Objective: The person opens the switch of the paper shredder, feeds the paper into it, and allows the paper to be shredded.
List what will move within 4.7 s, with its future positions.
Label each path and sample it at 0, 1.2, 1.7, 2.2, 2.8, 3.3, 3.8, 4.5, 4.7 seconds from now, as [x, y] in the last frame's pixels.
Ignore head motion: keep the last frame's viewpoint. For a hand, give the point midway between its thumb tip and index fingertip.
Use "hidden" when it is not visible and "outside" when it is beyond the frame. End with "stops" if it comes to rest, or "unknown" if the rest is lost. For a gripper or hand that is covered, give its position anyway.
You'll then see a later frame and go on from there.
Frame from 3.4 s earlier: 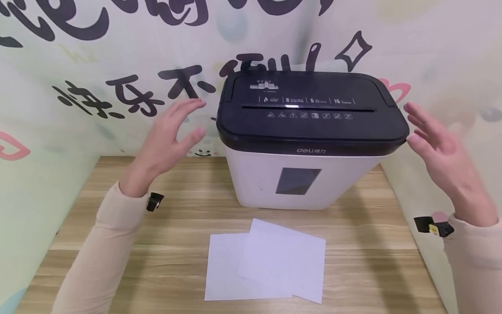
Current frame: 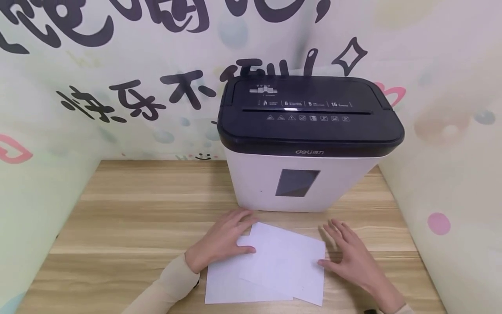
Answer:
white sheet of paper: [283, 263] [283, 263] [283, 263] [282, 263] [282, 262] [282, 264] [285, 249] [286, 224] [286, 217]
left hand: [256, 235] [256, 235] [256, 236] [254, 242] [255, 238] [254, 235] [249, 233] [242, 225] [240, 220]
right hand: [319, 243] [316, 253] [317, 254] [316, 253] [316, 253] [320, 256] [329, 242] [325, 229] [330, 223]

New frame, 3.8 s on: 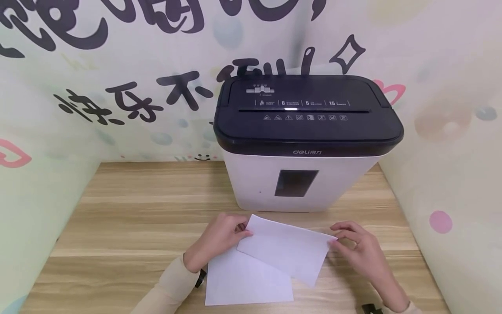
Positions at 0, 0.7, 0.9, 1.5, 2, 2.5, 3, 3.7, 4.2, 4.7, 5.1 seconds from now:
white sheet of paper: [285, 249] [285, 225] [284, 218] [287, 210] [290, 197] [288, 189] [289, 177] [292, 160] [292, 152] [299, 136] [303, 113]
left hand: [248, 234] [241, 226] [239, 222] [237, 211] [234, 197] [229, 187] [229, 176] [227, 161] [226, 152] [227, 134] [228, 112]
right hand: [329, 242] [325, 229] [330, 224] [342, 211] [348, 195] [350, 186] [356, 173] [360, 155] [364, 146] [373, 128] [379, 108]

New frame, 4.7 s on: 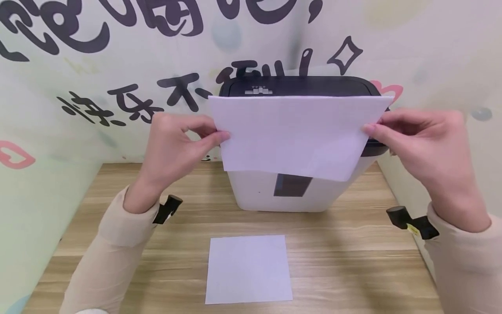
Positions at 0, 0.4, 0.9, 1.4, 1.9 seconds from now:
white sheet of paper: [295, 136] [299, 114] [302, 98] [306, 80] [303, 65]
left hand: [225, 135] [226, 113] [231, 94] [233, 77] [234, 69]
right hand: [369, 128] [375, 108] [378, 90] [380, 70] [377, 56]

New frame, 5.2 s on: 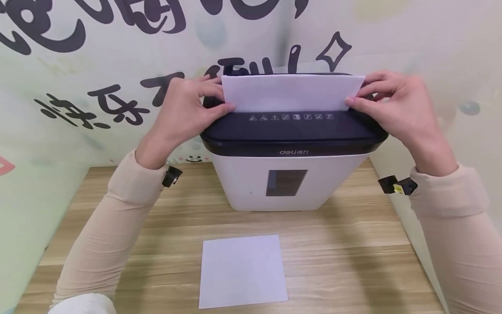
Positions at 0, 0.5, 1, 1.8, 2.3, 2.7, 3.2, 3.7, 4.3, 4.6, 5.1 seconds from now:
white sheet of paper: [291, 93] [289, 103] hidden hidden hidden hidden hidden hidden hidden hidden hidden
left hand: [231, 104] [232, 104] [236, 101] [204, 97] [174, 117] [166, 133] [167, 162] [171, 186] [182, 208] [192, 219] [197, 232]
right hand: [349, 102] [346, 105] [341, 96] [374, 95] [392, 121] [382, 143] [360, 175] [336, 199] [319, 220] [310, 228] [300, 235]

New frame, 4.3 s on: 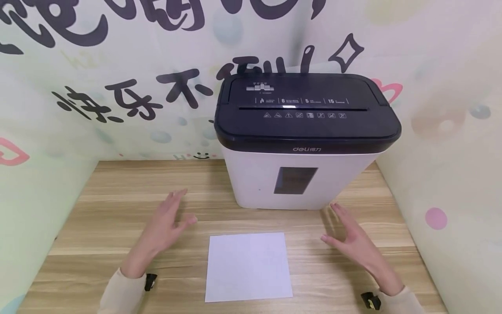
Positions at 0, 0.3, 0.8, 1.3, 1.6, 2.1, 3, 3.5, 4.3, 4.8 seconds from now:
white sheet of paper: [248, 266] [248, 266] [248, 266] [248, 266] [248, 266] [248, 266] [248, 265] [250, 260] [253, 241] [257, 230]
left hand: [191, 203] [201, 214] [205, 227] [213, 244] [214, 248] [213, 252] [214, 255] [212, 256] [210, 245] [212, 234]
right hand: [326, 219] [316, 226] [307, 233] [292, 242] [285, 244] [283, 246] [280, 255] [287, 258] [292, 241] [300, 229]

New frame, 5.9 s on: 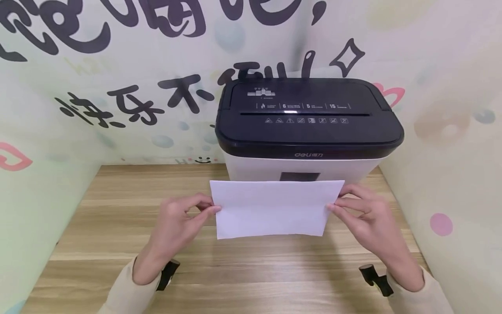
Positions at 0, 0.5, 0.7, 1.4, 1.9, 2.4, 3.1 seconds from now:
white sheet of paper: [274, 208] [285, 185] [289, 176] [304, 131] [312, 106] [311, 77] [308, 62]
left hand: [218, 209] [220, 185] [221, 177] [225, 135] [229, 113] [227, 85] [233, 71]
right hand: [328, 209] [348, 189] [354, 180] [379, 139] [391, 113] [391, 87] [384, 66]

